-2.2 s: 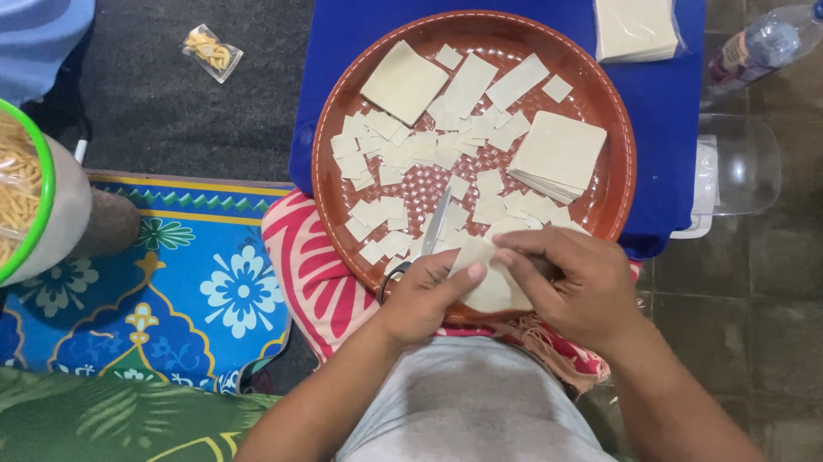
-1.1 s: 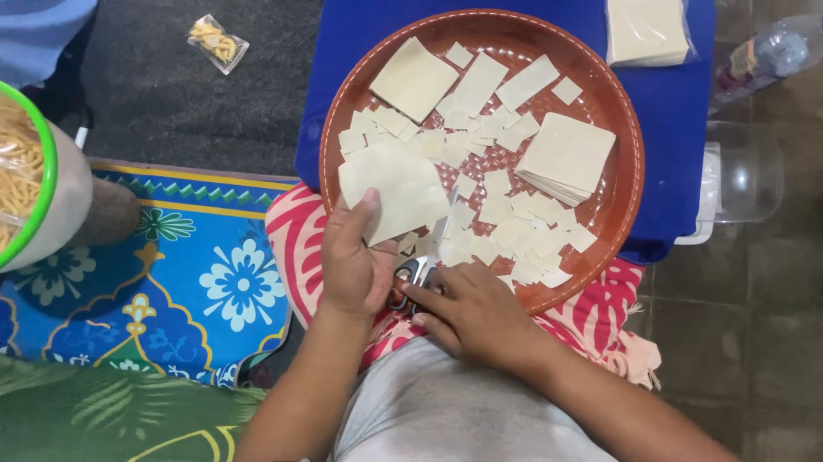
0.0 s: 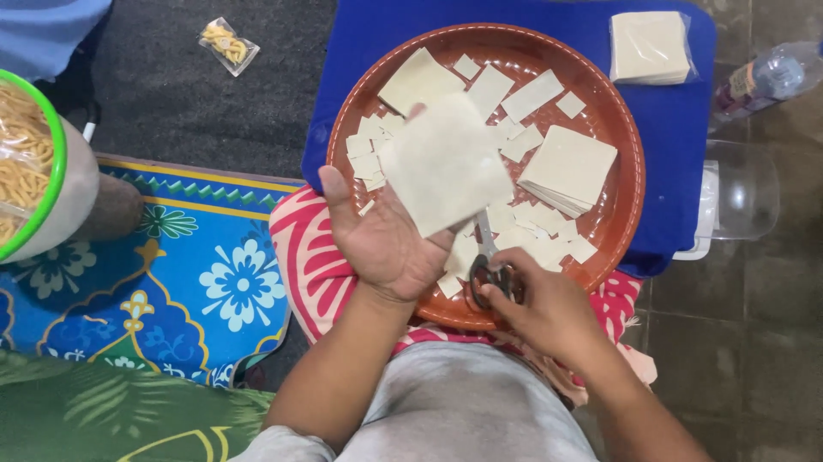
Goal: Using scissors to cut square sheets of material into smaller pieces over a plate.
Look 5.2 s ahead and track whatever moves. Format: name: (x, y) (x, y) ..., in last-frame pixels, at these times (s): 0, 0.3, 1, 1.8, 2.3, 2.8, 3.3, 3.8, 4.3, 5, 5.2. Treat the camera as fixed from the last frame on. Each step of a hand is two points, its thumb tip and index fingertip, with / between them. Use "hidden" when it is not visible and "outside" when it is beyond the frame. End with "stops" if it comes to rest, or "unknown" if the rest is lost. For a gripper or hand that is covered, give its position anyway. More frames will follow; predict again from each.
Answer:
black-handled scissors: (489, 258) (505, 243) (542, 254) (506, 353) (507, 357) (511, 350) (510, 349) (495, 338) (491, 348) stops
square cream dough sheet: (446, 164) (395, 186) (433, 222) (468, 199) (466, 202) (495, 228) (503, 237) (488, 234) (483, 249) (487, 253) (489, 253)
left hand: (320, 174)/(422, 118) (285, 190)/(372, 105) (355, 191)/(427, 143) (378, 158)/(471, 109) (376, 159)/(471, 113) (422, 177)/(516, 142) (422, 176)/(527, 149) (407, 175)/(511, 147) (399, 188)/(506, 162) (401, 197)/(515, 167) (409, 201)/(514, 166)
right hand: (490, 292)/(492, 271) (510, 294)/(525, 263) (523, 304)/(530, 259) (498, 407)/(489, 363) (506, 412)/(491, 372) (496, 400)/(493, 358) (487, 393)/(488, 352) (472, 383)/(475, 343) (464, 395)/(470, 351) (464, 398)/(470, 359) (464, 395)/(470, 358)

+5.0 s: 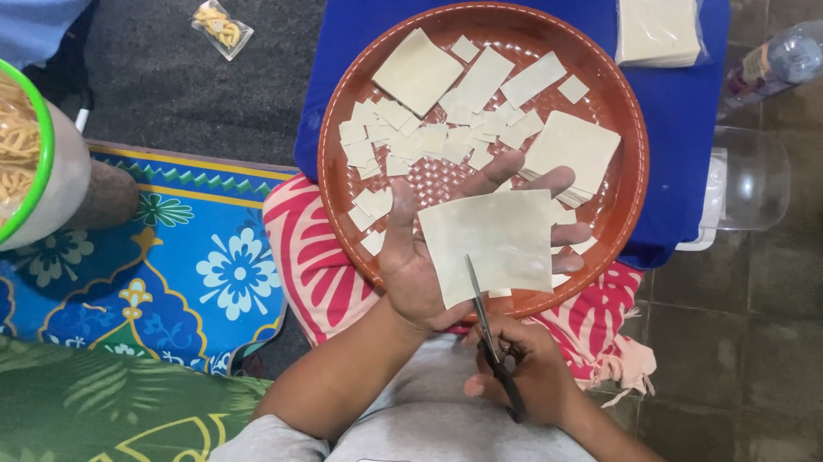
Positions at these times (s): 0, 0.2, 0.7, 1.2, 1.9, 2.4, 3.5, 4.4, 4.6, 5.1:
black-handled scissors: (490, 341) (489, 338) (496, 343) (507, 342) (501, 334) (500, 337) (507, 330) (498, 303) (494, 312) (519, 355)
square cream dough sheet: (487, 245) (489, 245) (497, 246) (510, 253) (502, 254) (498, 251) (516, 271) (498, 239) (490, 233) (467, 214)
left hand: (400, 186)/(518, 156) (408, 191)/(517, 156) (414, 190)/(522, 159) (427, 195)/(535, 166) (421, 200)/(504, 162) (420, 201)/(495, 159) (440, 217)/(508, 172) (424, 188)/(490, 158) (411, 182)/(487, 148) (356, 157)/(456, 110)
right hand: (462, 391)/(468, 352) (462, 389)/(469, 351) (468, 398)/(471, 351) (477, 394)/(481, 352) (473, 391)/(477, 353) (475, 393)/(478, 358) (478, 383)/(482, 351) (486, 337)/(480, 323) (479, 354)/(474, 332) (509, 420)/(495, 370)

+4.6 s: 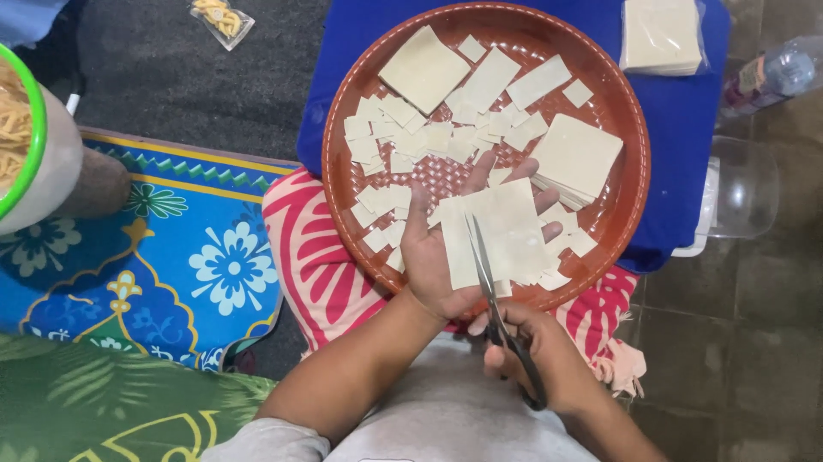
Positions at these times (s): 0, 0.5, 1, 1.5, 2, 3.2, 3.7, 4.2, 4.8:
black-handled scissors: (495, 313) (518, 356) (516, 352) (515, 341) (513, 339) (509, 333) (506, 331) (510, 326) (512, 322)
square cream dough sheet: (494, 234) (474, 215) (478, 217) (484, 225) (488, 236) (492, 239) (492, 240) (499, 246) (502, 251)
narrow cream dough strip: hidden (424, 231) (429, 233) (438, 241) (441, 248) (448, 256) (447, 258) (453, 263) (456, 265)
left hand: (416, 181)/(493, 148) (365, 154)/(465, 109) (370, 156)/(472, 113) (388, 164)/(482, 127) (397, 175)/(490, 136) (424, 185)/(506, 152) (422, 187)/(507, 153) (433, 195)/(514, 160) (434, 197)/(521, 169)
right hand: (480, 355)/(475, 333) (508, 421)/(495, 371) (503, 393)/(491, 358) (489, 385)/(488, 350) (486, 383)/(490, 348) (480, 379)/(486, 345) (474, 376)/(483, 343) (480, 370)/(486, 341) (482, 365)/(490, 336)

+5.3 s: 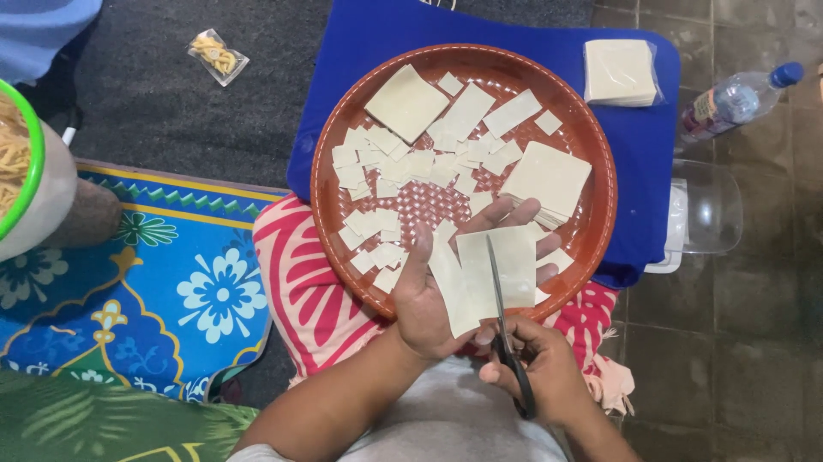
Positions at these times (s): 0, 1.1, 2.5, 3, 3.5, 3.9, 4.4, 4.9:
black-handled scissors: (504, 330) (503, 325) (554, 280) (556, 283) (540, 288) (540, 289) (564, 282) (580, 276)
square cream dough sheet: (494, 271) (495, 267) (494, 269) (490, 274) (488, 281) (485, 286) (493, 292) (512, 299)
narrow cream dough strip: (451, 287) (447, 291) (446, 273) (435, 268) (439, 270) (437, 275) (445, 278) (452, 254)
narrow cream dough strip: hidden hidden (463, 268) (450, 260) (457, 265) (456, 271) (447, 264) hidden
left hand: (432, 232)/(508, 198) (409, 229)/(469, 219) (397, 218)/(481, 195) (382, 215)/(462, 187) (388, 215)/(476, 193) (385, 223)/(479, 204) (449, 231)/(478, 224) (457, 217)/(459, 190)
right hand: (477, 375)/(482, 341) (479, 368)/(482, 336) (507, 314)/(522, 286) (511, 317)/(524, 287) (494, 320)/(507, 294) (495, 322)/(505, 297) (518, 314)/(532, 285) (532, 313)/(546, 283)

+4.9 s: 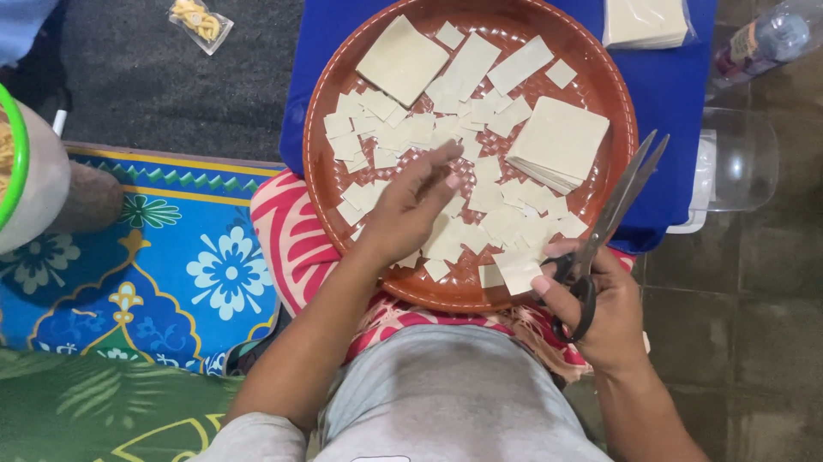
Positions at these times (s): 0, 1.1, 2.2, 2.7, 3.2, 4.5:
black-handled scissors: (593, 244) (570, 256) (540, 287) (570, 313) (587, 316) (567, 300)
square cream dough sheet: (518, 269) (499, 248) (478, 238) (479, 254) (482, 259) (480, 261)
left hand: (456, 183)/(459, 153) (487, 242)/(495, 241) (468, 219)/(478, 202) (478, 228)/(490, 224) (481, 232)/(497, 233) (479, 227)/(500, 211)
right hand: (539, 284)/(555, 252) (518, 294)/(532, 261) (527, 338)/(525, 295) (571, 360)/(567, 325) (582, 366)/(583, 320) (565, 339)/(562, 317)

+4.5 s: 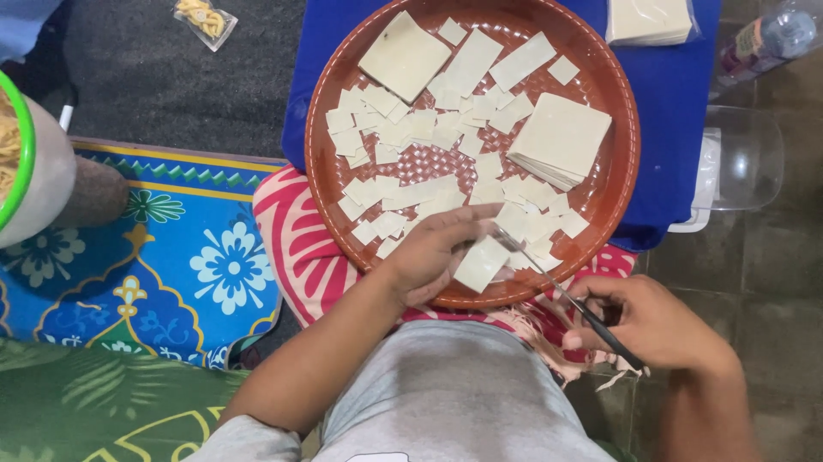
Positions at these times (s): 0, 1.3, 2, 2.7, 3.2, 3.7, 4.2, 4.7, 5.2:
black-handled scissors: (571, 300) (629, 249) (521, 305) (535, 302) (523, 282) (543, 274) (526, 280) (519, 299) (549, 321)
square cream dough sheet: (484, 261) (530, 238) (519, 177) (539, 218) (523, 198) hidden hidden hidden hidden
narrow cream dough strip: (437, 221) (437, 221) (437, 221) (437, 221) (437, 221) (437, 221) (437, 221) (433, 235) (464, 241)
left hand: (483, 226)/(503, 210) (513, 250)/(522, 249) (478, 190)/(521, 175) (502, 223)/(540, 209) (490, 199)/(527, 171) (418, 188)/(419, 158) (441, 237)/(426, 199) (429, 235)/(428, 216) (455, 234)/(459, 239)
right hand: (568, 340)/(566, 318) (544, 249)/(582, 238) (490, 350)/(497, 304) (502, 345)/(508, 301) (488, 321)/(502, 296) (520, 299)/(520, 292) (501, 305)/(504, 294) (496, 326)/(499, 302) (546, 370)/(534, 327)

